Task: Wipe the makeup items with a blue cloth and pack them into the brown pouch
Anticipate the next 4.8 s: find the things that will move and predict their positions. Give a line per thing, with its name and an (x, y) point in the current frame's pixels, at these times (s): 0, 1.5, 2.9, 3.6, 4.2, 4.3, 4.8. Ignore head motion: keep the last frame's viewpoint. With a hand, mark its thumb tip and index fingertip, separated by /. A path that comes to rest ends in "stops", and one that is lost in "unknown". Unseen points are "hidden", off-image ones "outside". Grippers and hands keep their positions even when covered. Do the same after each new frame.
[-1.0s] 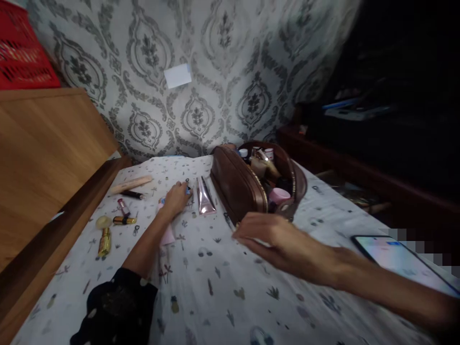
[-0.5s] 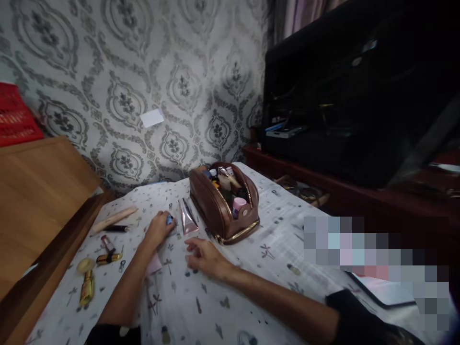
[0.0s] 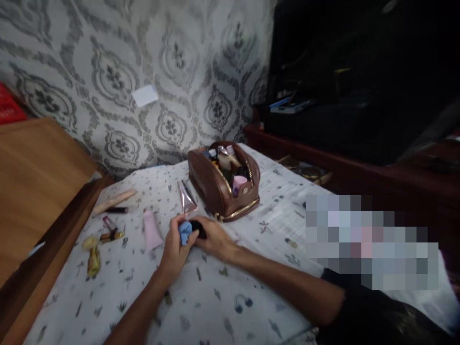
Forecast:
blue cloth: (185, 232) (179, 232) (178, 241) (179, 242) (181, 232) stops
small jar with black lid: (197, 229) (189, 227) (186, 226) (192, 223) (192, 226) (193, 226) (190, 223)
left hand: (194, 229)/(186, 218) (194, 235)/(180, 220) (189, 237)/(189, 232) (175, 221)/(186, 215) (187, 233)/(187, 224) (188, 234)/(189, 226) (183, 234)/(187, 227)
right hand: (193, 239)/(186, 224) (188, 226)/(188, 221) (186, 237)/(188, 218) (190, 232)/(192, 216) (188, 225)/(189, 219) (188, 225)/(190, 217) (189, 232)/(192, 218)

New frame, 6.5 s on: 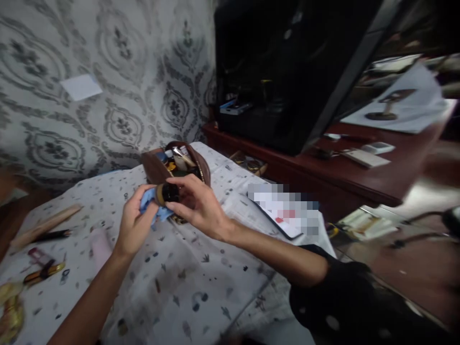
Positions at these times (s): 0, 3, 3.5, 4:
blue cloth: (152, 203) (172, 200) (173, 200) (160, 221)
left hand: (162, 197)/(161, 191) (164, 203)/(176, 185) (164, 203)/(177, 183) (157, 226)/(165, 211)
right hand: (168, 204)/(166, 182) (187, 190)/(194, 190) (180, 162)/(192, 171) (181, 214)/(187, 222)

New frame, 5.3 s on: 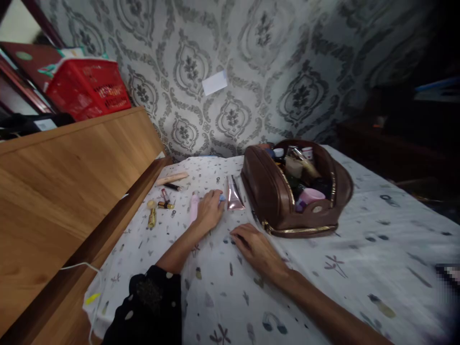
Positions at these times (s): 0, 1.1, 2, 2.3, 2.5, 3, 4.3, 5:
blue cloth: (222, 197) (163, 194) (177, 209) (184, 216) (189, 221) (206, 225) (210, 233) (212, 228)
amber bottle with gold cap: (166, 205) hidden hidden (173, 206) (191, 211) (211, 225) (222, 227) (225, 221)
left hand: (223, 201)/(224, 196) (188, 192)/(185, 186) (162, 209)/(172, 206) (167, 208)/(173, 206) (192, 214)/(193, 210) (208, 211)/(207, 204) (215, 211)/(218, 218) (213, 211)/(216, 208)
right hand: (234, 236)/(230, 239) (210, 227)/(209, 232) (216, 234)/(210, 237) (216, 236)/(210, 235) (215, 235)/(210, 217) (212, 236)/(213, 226) (220, 236)/(216, 230) (218, 221)/(220, 215)

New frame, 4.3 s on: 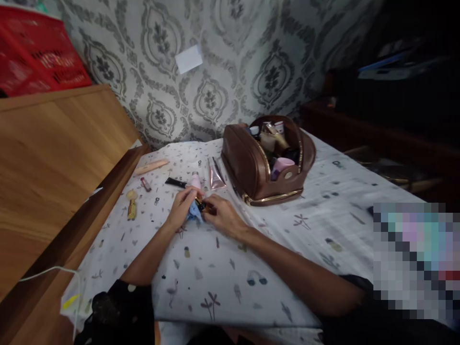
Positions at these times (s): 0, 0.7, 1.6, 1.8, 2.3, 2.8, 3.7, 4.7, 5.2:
blue cloth: (194, 212) (196, 207) (201, 204) (198, 207) (193, 215) (194, 210) (190, 206) stops
amber bottle with gold cap: (206, 206) (206, 200) (208, 194) (206, 199) (204, 202) (205, 195) (205, 199) (210, 203) (204, 198)
left hand: (197, 190)/(202, 196) (195, 190)/(199, 188) (210, 204)/(208, 196) (204, 198)/(204, 195) (201, 197)/(206, 197) (200, 193)/(198, 196) stops
right hand: (204, 214)/(200, 209) (201, 199)/(203, 194) (203, 196)/(209, 197) (202, 198)/(207, 197) (204, 195)/(204, 195) (199, 204)/(206, 202) (200, 206)/(201, 198) (204, 207)/(209, 202) (206, 197)/(205, 199)

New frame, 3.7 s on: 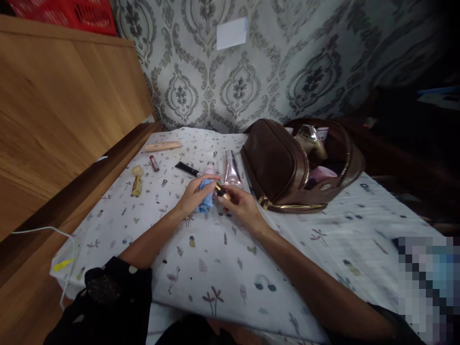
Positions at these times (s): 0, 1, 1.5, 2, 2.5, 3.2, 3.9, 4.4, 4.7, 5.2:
blue cloth: (206, 196) (205, 195) (205, 196) (209, 197) (223, 204) (250, 189) (285, 169) stops
amber bottle with gold cap: (222, 192) (227, 197) (222, 190) (222, 202) (235, 202) (430, 182) (315, 142) (293, 152) (293, 151) (298, 148)
left hand: (217, 182)/(220, 180) (217, 182)/(212, 190) (218, 184)/(215, 185) (221, 187)/(222, 186) (234, 199)/(235, 191) (305, 164)/(323, 160) (283, 169)/(309, 164) stops
right hand: (217, 198)/(216, 189) (221, 199)/(226, 195) (226, 189)/(221, 191) (220, 194)/(216, 198) (232, 195)/(236, 193) (448, 177)/(435, 168) (317, 147)/(314, 145) (299, 155)/(287, 157) (297, 154)/(288, 156) (303, 151)/(291, 154)

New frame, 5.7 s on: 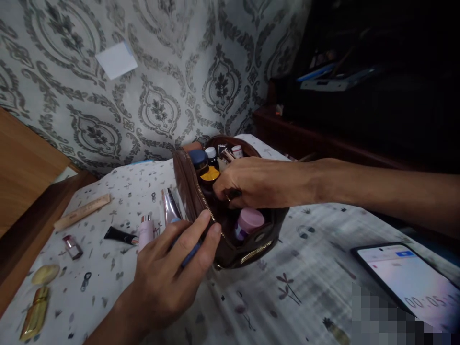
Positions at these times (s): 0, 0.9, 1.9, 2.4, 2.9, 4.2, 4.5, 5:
blue cloth: (190, 253) (190, 254) (194, 252) (149, 273) hidden (122, 312) (123, 315) (121, 309)
gold bottle: (35, 313) (35, 313) (35, 313) (35, 313) hidden (155, 280) (161, 277) (148, 269)
left hand: (195, 246)/(216, 229) (198, 248)/(217, 230) (199, 249)/(218, 226) (149, 279)/(164, 255) (27, 302)/(27, 295) (125, 293)/(134, 285) (131, 292)/(131, 292) (126, 286)/(132, 264)
right hand: (234, 199)/(236, 208) (218, 195)/(213, 200) (234, 213)/(244, 228) unknown

